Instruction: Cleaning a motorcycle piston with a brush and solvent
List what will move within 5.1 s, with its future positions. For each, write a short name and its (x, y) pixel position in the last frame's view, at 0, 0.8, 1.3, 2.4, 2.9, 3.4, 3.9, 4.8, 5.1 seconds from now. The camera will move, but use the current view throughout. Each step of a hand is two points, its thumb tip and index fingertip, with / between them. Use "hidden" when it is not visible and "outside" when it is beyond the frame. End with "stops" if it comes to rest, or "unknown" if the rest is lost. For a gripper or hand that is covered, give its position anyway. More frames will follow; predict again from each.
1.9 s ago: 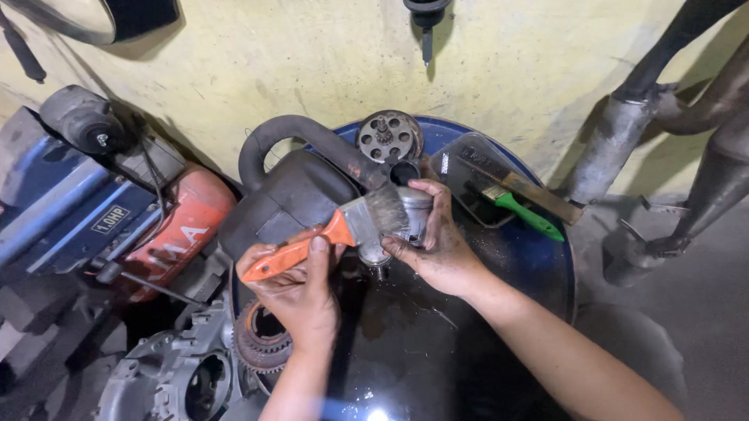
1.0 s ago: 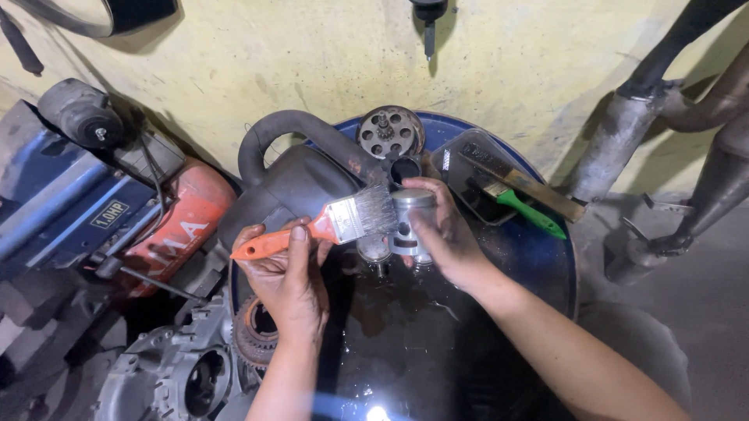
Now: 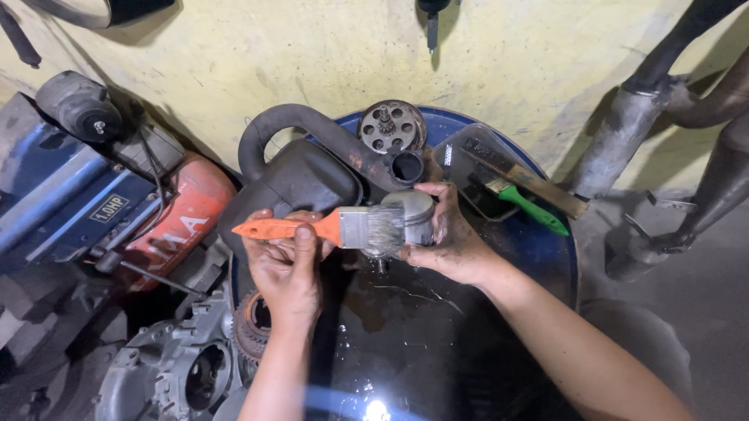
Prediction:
left hand: (304, 227)/(268, 217) (307, 227)/(267, 219) (295, 226)/(251, 221) (298, 223)/(262, 219) (300, 229)/(258, 223) (298, 226)/(263, 222) (310, 227)/(276, 221) (303, 228)/(271, 223) (314, 229)/(279, 222)
right hand: (406, 252)/(424, 190) (406, 239)/(423, 186) (413, 212)/(382, 183) (427, 191)/(398, 174) (415, 201)/(416, 186) (407, 224)/(410, 183) (429, 210)/(414, 190) (419, 197)/(400, 189) (433, 195)/(396, 179)

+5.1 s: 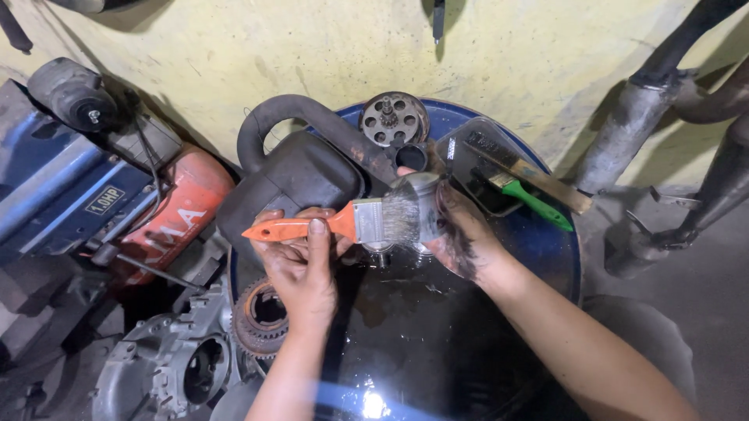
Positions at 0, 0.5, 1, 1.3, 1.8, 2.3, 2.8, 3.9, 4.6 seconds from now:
orange-handled paintbrush: (341, 222) (345, 226) (333, 223) (338, 223) (336, 221) (333, 220) (346, 226) (338, 220) (326, 217)
left hand: (316, 223)/(281, 215) (322, 224)/(282, 215) (305, 224)/(268, 219) (314, 221)/(274, 216) (310, 220)/(271, 214) (305, 222)/(272, 217) (317, 220)/(283, 212) (310, 219)/(277, 215) (298, 219)/(263, 217)
right hand: (438, 189)/(400, 172) (425, 200)/(403, 182) (435, 166)/(413, 175) (441, 166)/(399, 163) (429, 185)/(422, 175) (449, 174)/(407, 172) (445, 171)/(416, 173) (416, 207)/(407, 190) (431, 179)/(417, 187)

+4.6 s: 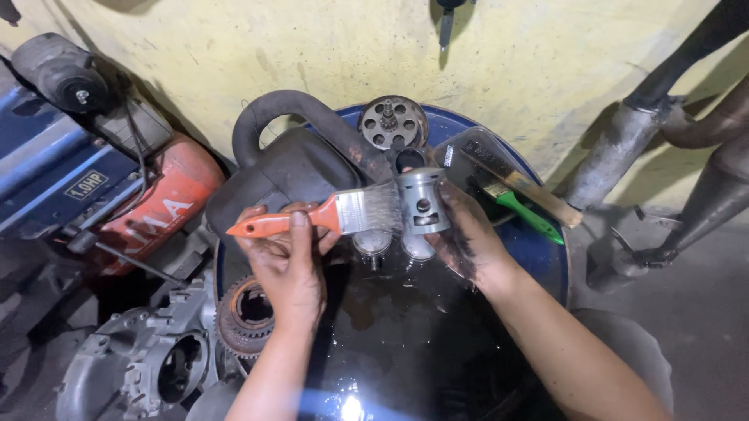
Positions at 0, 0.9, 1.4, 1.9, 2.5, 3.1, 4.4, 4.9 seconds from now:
silver metal piston: (423, 202) (422, 214) (426, 220) (428, 215) (420, 214) (427, 213) (425, 210) (419, 229)
right hand: (433, 183)/(417, 190) (427, 196)/(410, 190) (432, 213)/(401, 187) (424, 210)/(411, 197) (428, 205)/(402, 192) (427, 191)/(423, 198) (420, 245)/(413, 186) (392, 262)/(408, 203)

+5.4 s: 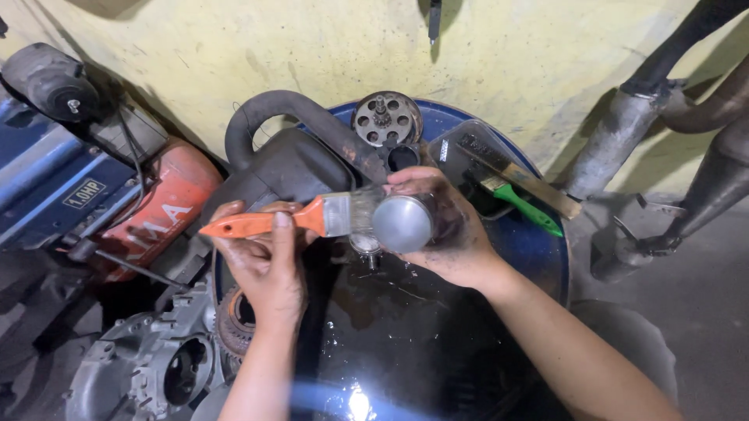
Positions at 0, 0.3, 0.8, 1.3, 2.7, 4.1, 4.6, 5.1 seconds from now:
orange-handled paintbrush: (310, 218) (326, 223) (331, 222) (307, 219) (309, 220) (304, 228) (309, 221) (319, 228)
silver metal piston: (406, 221) (404, 213) (408, 201) (416, 207) (415, 208) (400, 217) (399, 213) (400, 208)
left hand: (283, 216)/(240, 210) (299, 217)/(257, 207) (307, 222)/(265, 213) (279, 218)/(234, 212) (278, 216)/(245, 208) (272, 219)/(239, 204) (275, 219)/(235, 207) (287, 223)/(246, 211)
right hand: (384, 247)/(396, 185) (374, 246)/(397, 181) (378, 228)/(412, 167) (389, 241)/(421, 177) (397, 204)/(393, 192) (405, 202)/(397, 206) (404, 211)/(394, 196) (398, 210)/(394, 194)

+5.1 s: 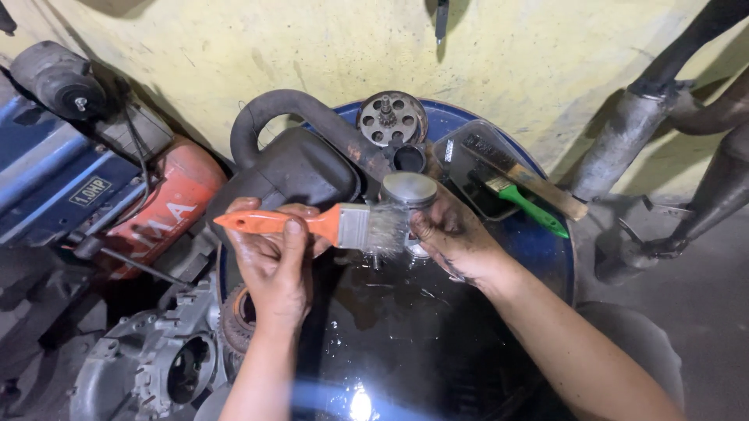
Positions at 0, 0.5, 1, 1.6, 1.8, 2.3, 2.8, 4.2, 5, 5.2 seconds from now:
orange-handled paintbrush: (325, 225) (310, 217) (322, 221) (307, 220) (303, 216) (304, 219) (311, 222) (280, 210) stops
silver metal piston: (406, 206) (406, 210) (405, 208) (399, 215) (398, 214) (397, 218) (398, 219) (403, 211) (401, 213) (410, 206)
left hand: (293, 220)/(253, 207) (277, 213)/(238, 202) (291, 215)/(255, 203) (277, 211)/(244, 198) (273, 207)/(240, 197) (275, 209)/(246, 196) (281, 214)/(249, 197) (250, 208)/(217, 203) stops
right hand: (404, 208)/(400, 192) (408, 211)/(405, 196) (411, 212)/(407, 202) (402, 215)/(392, 186) (400, 214)/(393, 184) (399, 219)/(387, 187) (410, 225)/(393, 191) (378, 241)/(401, 183) (381, 244)/(410, 186) (387, 227)/(416, 184)

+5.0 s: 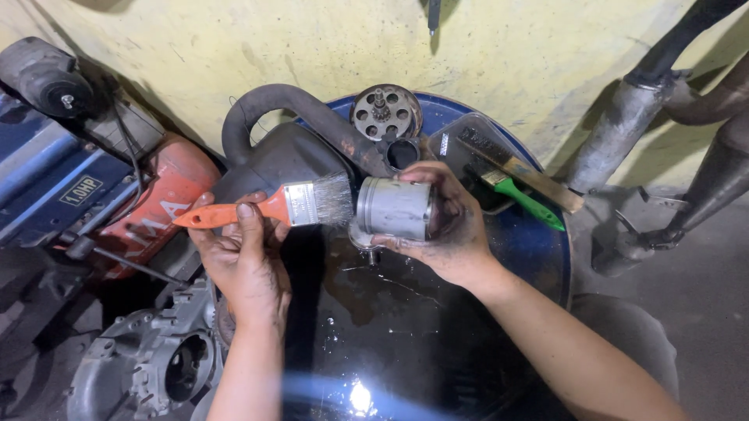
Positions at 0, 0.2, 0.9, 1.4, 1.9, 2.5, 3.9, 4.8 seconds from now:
orange-handled paintbrush: (273, 207) (272, 207) (272, 208) (272, 207) (273, 207) (271, 207) (294, 212) (292, 219)
silver metal piston: (396, 209) (404, 201) (405, 201) (410, 196) (412, 194) (417, 187) (401, 215) (397, 214)
left hand: (239, 207)/(207, 201) (242, 207)/(208, 201) (240, 208)/(207, 202) (239, 209)/(205, 203) (241, 210)/(208, 203) (238, 210)/(207, 204) (266, 204)/(238, 199) (260, 215)/(226, 199)
right hand: (376, 241)/(404, 181) (381, 224)/(409, 179) (381, 231)/(406, 169) (377, 240)/(413, 170) (384, 226)/(422, 164) (395, 220)/(406, 178) (380, 252)/(393, 201) (382, 239)/(379, 209)

